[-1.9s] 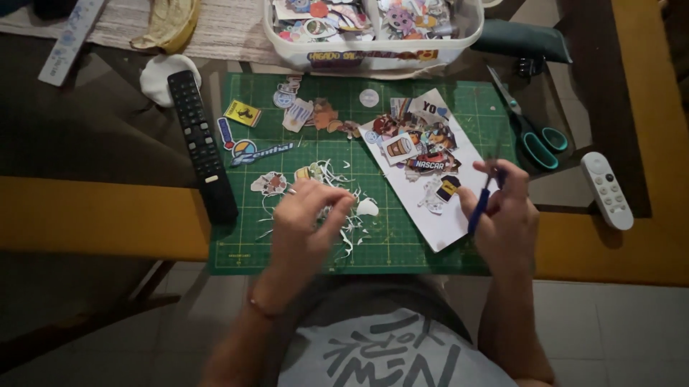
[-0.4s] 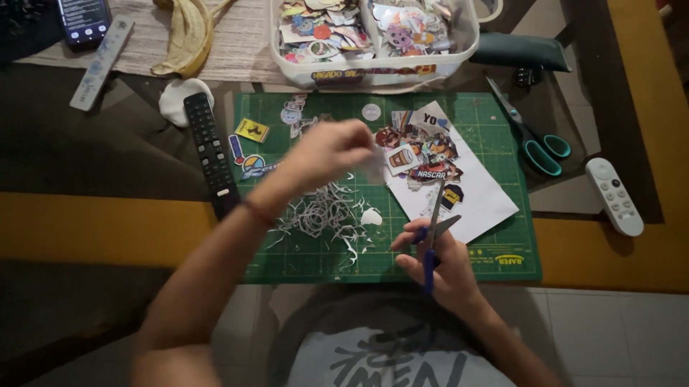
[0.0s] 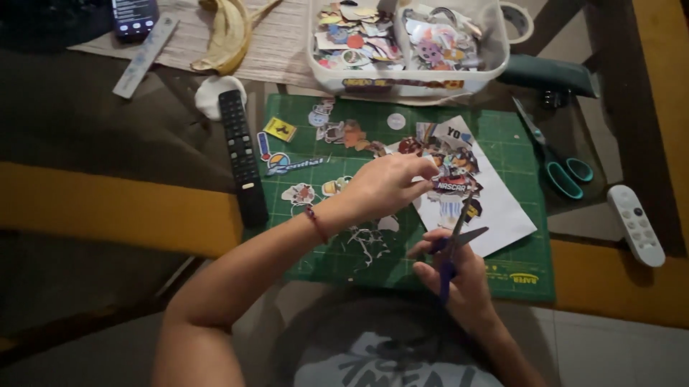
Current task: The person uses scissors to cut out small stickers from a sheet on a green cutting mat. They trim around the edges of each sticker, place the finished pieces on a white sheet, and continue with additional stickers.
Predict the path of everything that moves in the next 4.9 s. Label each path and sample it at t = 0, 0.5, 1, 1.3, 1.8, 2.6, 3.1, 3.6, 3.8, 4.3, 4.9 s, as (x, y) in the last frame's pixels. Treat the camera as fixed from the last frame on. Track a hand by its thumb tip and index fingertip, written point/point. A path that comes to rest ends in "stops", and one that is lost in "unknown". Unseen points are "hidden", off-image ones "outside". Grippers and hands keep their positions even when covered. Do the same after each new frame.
blue-handled scissors: (451, 245) (449, 248) (446, 249) (445, 248) (443, 248) (442, 248) (442, 248) (441, 248) (449, 228) (427, 231) (393, 240)
small dark red and white sticker: (325, 105) (325, 105) (325, 105) (325, 105) (325, 105) (325, 105) (332, 106) (342, 124) (381, 175) (397, 222) (353, 202)
left hand: (431, 186)/(432, 176) (345, 185)/(351, 174) (281, 149)/(283, 139) (268, 125)/(267, 117) (276, 131)/(283, 120) (318, 110)/(313, 105) (322, 110)/(318, 106) (337, 125)/(338, 129) (367, 184)/(367, 183) (395, 235)/(389, 222) (347, 197)/(349, 205)
right hand: (418, 265)/(428, 238) (415, 265)/(426, 238) (412, 266)/(424, 240) (412, 266)/(423, 240) (412, 268)/(422, 240) (412, 269)/(422, 241) (412, 270)/(422, 242) (409, 269)/(421, 241) (413, 257)/(423, 227) (408, 231)/(420, 206) (379, 273)/(383, 246)

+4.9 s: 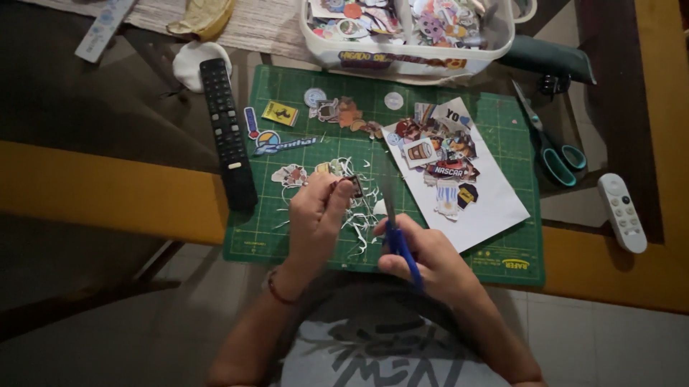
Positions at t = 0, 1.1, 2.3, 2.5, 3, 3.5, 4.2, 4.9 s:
blue-handled scissors: (392, 228) (374, 227) (375, 227) (374, 226) (375, 226) (377, 226) (379, 226) (416, 211)
small dark red and white sticker: (353, 188) (353, 192) (355, 196) (354, 196) (356, 198) (359, 202) (364, 204) (379, 215)
left hand: (346, 183)/(347, 191) (350, 188)/(344, 196) (352, 192)/(350, 202) (351, 191)/(347, 205) (351, 194)/(349, 208) (352, 196)/(351, 211) (359, 201)/(359, 211) (374, 214)/(369, 217)
right hand: (378, 261)/(380, 233) (367, 276)/(368, 251) (372, 275)/(369, 252) (370, 274)/(370, 252) (370, 269)/(371, 252) (370, 270)/(374, 250) (374, 271)/(372, 248) (393, 236)/(395, 220)

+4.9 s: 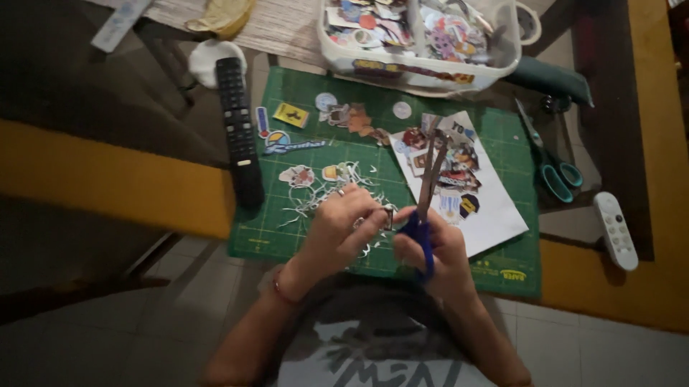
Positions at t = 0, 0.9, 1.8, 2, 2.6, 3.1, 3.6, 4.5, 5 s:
blue-handled scissors: (422, 215) (452, 227) (459, 230) (458, 228) (457, 228) (458, 229) (456, 229) (459, 214) (456, 206)
potted succulent sticker: (335, 172) (335, 172) (335, 172) (335, 172) (339, 170) (333, 150) (356, 168) (404, 206) (402, 209)
left hand: (382, 215)/(377, 218) (344, 131)/(345, 123) (335, 174)/(323, 157) (334, 176)/(324, 165) (336, 171)/(325, 166) (333, 156)/(330, 141) (317, 158)/(350, 135) (404, 210)/(394, 210) (407, 217)/(402, 213)
right hand: (399, 239)/(400, 223) (425, 251)/(427, 240) (434, 249)/(432, 236) (433, 248)/(431, 235) (433, 248)/(430, 234) (432, 250)/(429, 236) (430, 249)/(428, 235) (421, 223)/(440, 198) (419, 212)/(436, 193)

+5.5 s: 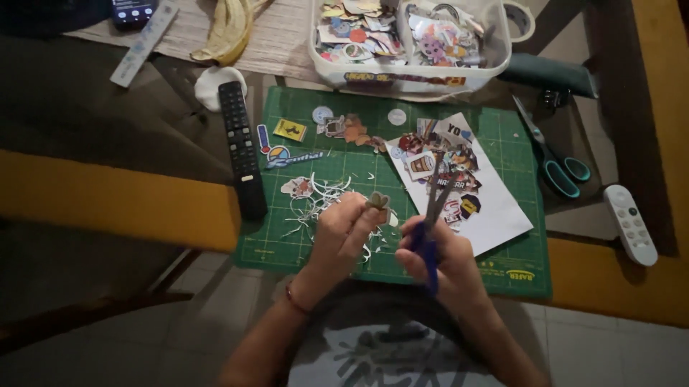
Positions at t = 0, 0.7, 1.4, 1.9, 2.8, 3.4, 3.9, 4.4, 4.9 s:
blue-handled scissors: (427, 226) (403, 229) (400, 229) (392, 240) (387, 243) (388, 243) (391, 243) stops
potted succulent sticker: (378, 209) (378, 207) (377, 205) (366, 202) (366, 200) (365, 200) (372, 205) (376, 206) (378, 210)
left hand: (374, 210)/(377, 218) (373, 209)/(377, 216) (372, 205)/(375, 212) (359, 203)/(364, 212) (371, 211)/(367, 218) (369, 212)/(371, 218) (377, 217)/(374, 223) (380, 220)/(380, 224) (377, 226)/(381, 233)
right hand: (400, 254)/(405, 231) (383, 258)/(388, 242) (381, 260)/(388, 244) (380, 284)/(385, 255) (377, 289)/(378, 259) (377, 290)/(384, 263) (382, 291)/(383, 264) (379, 286)/(384, 263) (389, 293)/(389, 266)

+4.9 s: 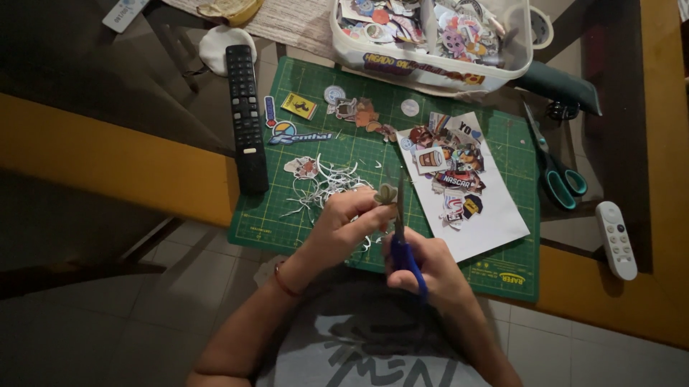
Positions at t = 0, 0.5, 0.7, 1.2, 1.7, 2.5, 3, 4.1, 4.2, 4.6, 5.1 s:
left hand: (385, 214)/(386, 221) (393, 213)/(392, 211) (386, 208)/(385, 210) (378, 197)/(381, 201) (381, 202)/(377, 201) (374, 196)/(371, 203) (380, 201)/(375, 203) (382, 205)/(377, 208) stops

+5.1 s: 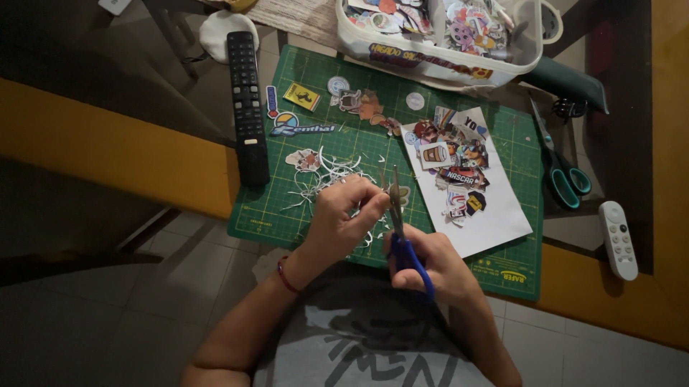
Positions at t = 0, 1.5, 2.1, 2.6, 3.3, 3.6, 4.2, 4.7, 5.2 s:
left hand: (386, 199)/(381, 203) (391, 209)/(386, 206) (393, 212)/(386, 214) (394, 212)/(387, 213) (392, 211)/(385, 214) (387, 209)/(386, 207) (385, 204)/(385, 206) (394, 208)/(389, 206) (380, 196)/(378, 199)
right hand: (396, 283)/(392, 256) (406, 285)/(396, 253) (415, 287)/(389, 252) (403, 285)/(386, 250) (400, 284)/(392, 253) (398, 282)/(394, 256) (402, 281)/(394, 253) (401, 276)/(398, 253) (398, 283)/(393, 255)

